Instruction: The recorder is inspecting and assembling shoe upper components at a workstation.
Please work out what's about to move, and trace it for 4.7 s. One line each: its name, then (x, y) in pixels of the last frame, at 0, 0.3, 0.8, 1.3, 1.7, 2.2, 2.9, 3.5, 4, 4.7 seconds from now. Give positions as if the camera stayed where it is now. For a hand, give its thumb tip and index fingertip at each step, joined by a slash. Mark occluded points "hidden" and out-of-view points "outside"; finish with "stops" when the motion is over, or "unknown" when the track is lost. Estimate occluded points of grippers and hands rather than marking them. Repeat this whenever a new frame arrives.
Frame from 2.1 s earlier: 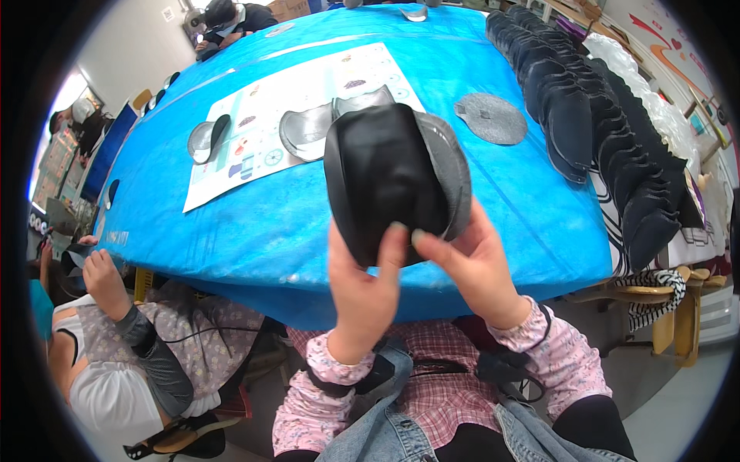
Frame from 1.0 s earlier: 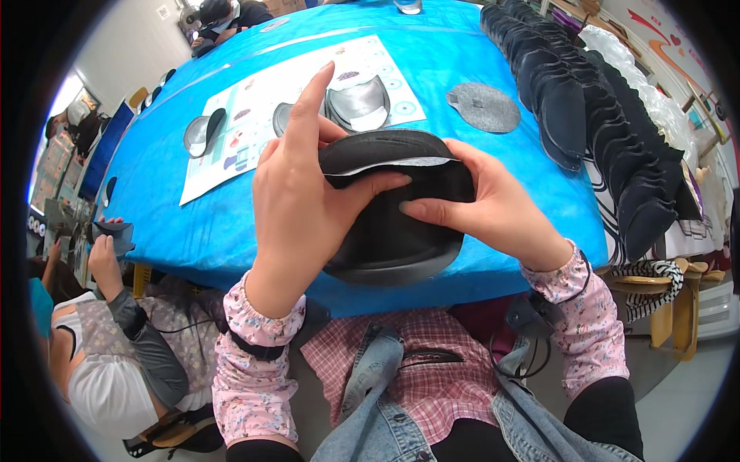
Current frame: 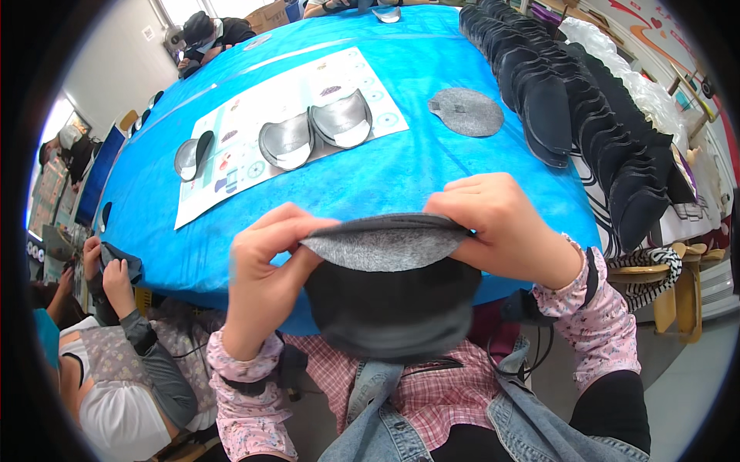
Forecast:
black leather shoe heel assembly: (391, 289) (401, 300) (382, 313) (388, 307) (411, 336) (412, 289) (363, 237) (356, 220) (317, 223) (397, 281)
left hand: (322, 246)/(330, 225) (355, 259)/(356, 232) (357, 269)/(372, 248) (338, 242)/(327, 253) (355, 238)/(415, 254) (367, 256)/(401, 235) (305, 282)/(338, 235) (291, 269)/(342, 220) (332, 264)/(277, 231) (325, 262)/(378, 234)
right hand: (433, 234)/(433, 217) (432, 253)/(435, 242) (425, 276)/(404, 251) (432, 244)/(431, 250) (412, 273)/(406, 253) (396, 223)/(388, 222) (360, 381)/(333, 314) (334, 395)/(326, 247) (367, 367)/(351, 266) (407, 245)/(407, 229)

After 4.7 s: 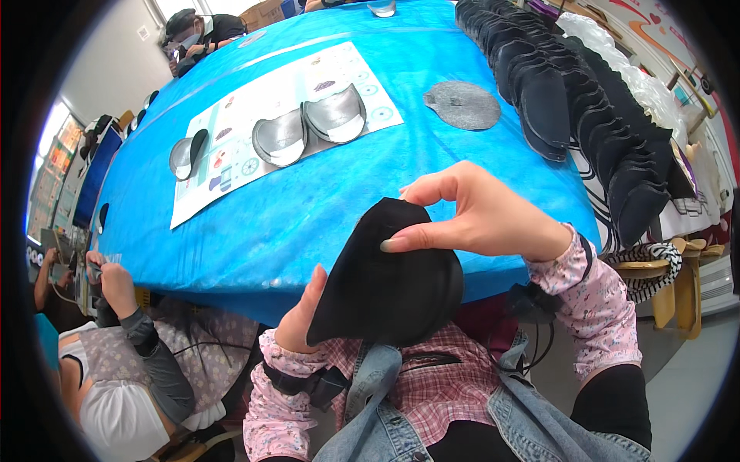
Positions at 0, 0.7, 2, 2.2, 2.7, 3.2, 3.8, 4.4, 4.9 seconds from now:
black leather shoe heel assembly: (388, 277) (595, 123) hidden hidden hidden hidden hidden hidden hidden
round black leather lining with grey backing: (462, 105) (462, 105) (462, 105) (436, 130) (381, 253) (368, 247) (375, 240) (362, 240) (367, 240)
left hand: (316, 258)/(370, 229) (355, 240)/(392, 227) (342, 251)/(376, 239) (315, 247)/(344, 232) (338, 266)/(342, 210) (344, 239)/(328, 200) (322, 256)/(325, 208) (324, 245)/(318, 212) (327, 249)/(326, 215)
right hand: (398, 241)/(399, 224) (606, 108)/(605, 104) (469, 134)/(450, 120) (452, 153)/(431, 141) (401, 198)/(393, 180) (388, 223)/(373, 197) (384, 219)/(388, 206) (382, 247)/(387, 215) (392, 237)/(409, 220)

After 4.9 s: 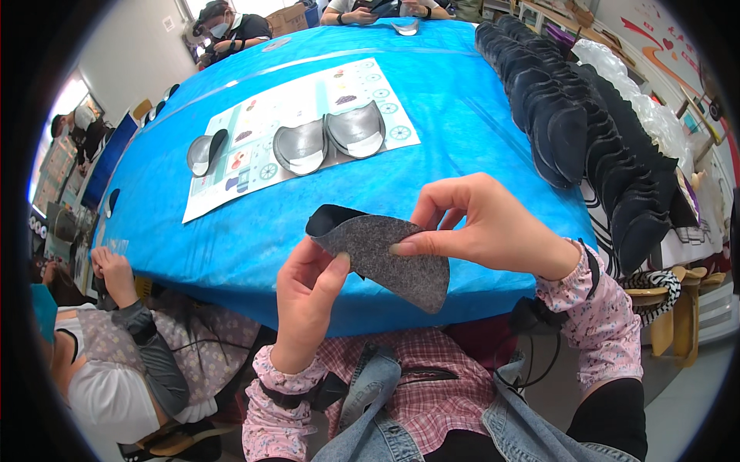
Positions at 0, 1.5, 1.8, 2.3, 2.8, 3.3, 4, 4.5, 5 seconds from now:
round black leather lining with grey backing: (382, 251) (463, 224) (482, 250) (483, 241) (491, 237) (488, 233) (479, 222) (542, 205) hidden
curved heel piece, silver inside and black outside: (299, 148) (299, 148) (308, 137) (322, 205) (340, 207) (361, 233) (367, 239) (534, 272) (554, 273)
left hand: (343, 256)/(344, 224) (313, 191)/(276, 151) (337, 148)/(275, 115) (315, 241)/(299, 151) (346, 239)/(325, 162) (351, 217)/(349, 186) (293, 215)/(372, 219) (540, 327)/(492, 184) (567, 324)/(515, 193)
right hand: (407, 249)/(423, 235) (495, 237)/(511, 228) (511, 264)/(527, 257) (509, 256)/(523, 248) (512, 253)/(528, 246) (510, 248)/(526, 239) (497, 237)/(511, 231) (532, 225)/(520, 217) unknown

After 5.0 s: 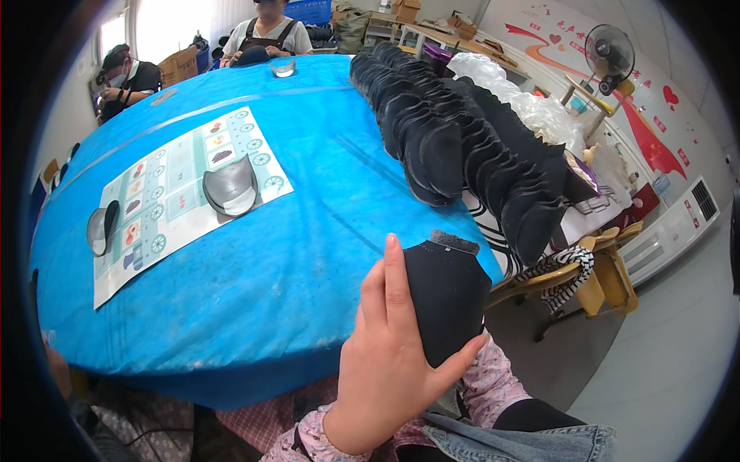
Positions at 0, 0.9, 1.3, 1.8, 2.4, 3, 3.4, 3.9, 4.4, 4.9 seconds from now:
round black leather lining with grey backing: hidden hidden hidden (450, 236) (268, 326) (287, 330) (285, 327) (226, 238) (234, 227) (244, 230)
curved heel piece, silver inside and black outside: (443, 300) (455, 299) (454, 300) (447, 296) (278, 313) (297, 338) (299, 337) (241, 290) (247, 296) (248, 292)
left hand: (475, 339)/(384, 234) (487, 341)/(393, 232) (487, 340)/(392, 232) (480, 340)/(380, 228) (314, 369)/(222, 292) (268, 332)/(268, 307) (266, 329)/(269, 315) (222, 297)/(235, 278) (244, 290)/(267, 266) (245, 289)/(267, 265)

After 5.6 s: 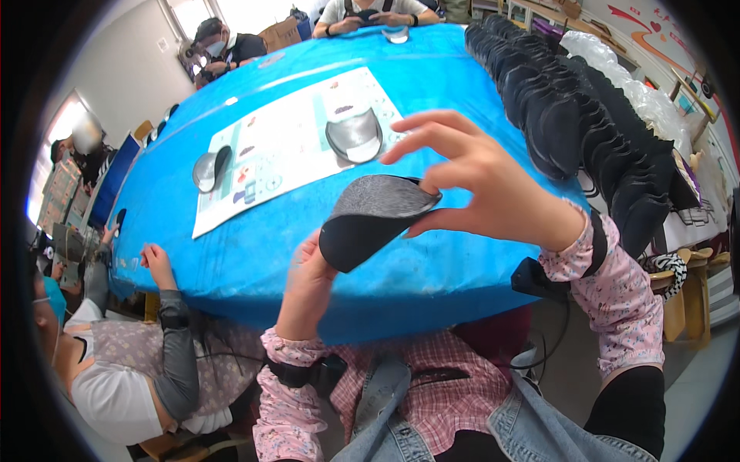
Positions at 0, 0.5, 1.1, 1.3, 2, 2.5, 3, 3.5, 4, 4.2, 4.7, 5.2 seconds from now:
round black leather lining with grey backing: (382, 201) (385, 256) (388, 265) (391, 269) (412, 297) (409, 306) (410, 317) (418, 312) (417, 308) (425, 297) (362, 199) (395, 232)
curved heel piece, silver inside and black outside: (364, 237) (384, 254) (386, 238) (387, 237) (405, 250) (414, 360) (409, 278) (413, 274) (415, 367) (424, 360) (400, 181) (389, 178)
left hand: (330, 234)/(344, 225) (315, 245)/(304, 208) (361, 254)/(359, 236) (367, 254)/(365, 233) (355, 270)/(363, 246) (367, 271)/(380, 253) (360, 285)/(398, 260) (386, 281)/(395, 263) (368, 266)/(360, 254) (384, 261)/(372, 254) (331, 198)/(321, 200) (340, 223)/(329, 174)
right hand: (426, 220)/(433, 199) (469, 247)/(432, 249) (416, 250)/(416, 231) (418, 242)/(415, 232) (455, 252)/(436, 238) (452, 266)/(434, 250) (445, 275)/(426, 254) (443, 276)/(424, 257) (448, 277)/(460, 256) (445, 271)/(482, 263) (397, 290)/(397, 208) (445, 209)/(426, 186)

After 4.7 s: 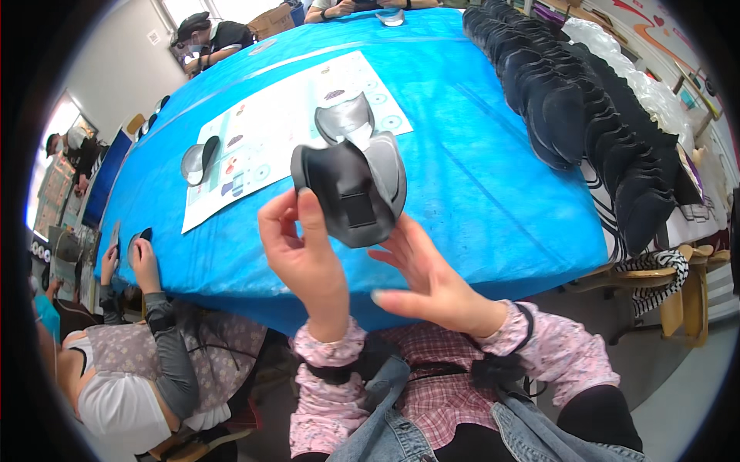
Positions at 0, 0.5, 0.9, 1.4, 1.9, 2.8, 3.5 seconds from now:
round black leather lining with grey backing: (345, 194) (380, 228) (392, 229) (405, 269) (406, 318) (406, 341) (401, 338)
curved heel piece, silver inside and black outside: (384, 173) (372, 170) (378, 193) (397, 219) (388, 264) (396, 291) (401, 332)
left hand: (312, 194)/(302, 196) (320, 221)/(310, 168) (362, 230)/(346, 195) (356, 247)/(363, 236) (368, 293)/(378, 266) (385, 289)/(387, 272) (380, 266)/(360, 275)
right hand: (382, 290)/(383, 201) (433, 203)/(414, 178) (413, 222)/(411, 170) (452, 228)/(449, 216) (440, 276)/(425, 261) (429, 296)/(419, 277) (448, 223)/(433, 259)

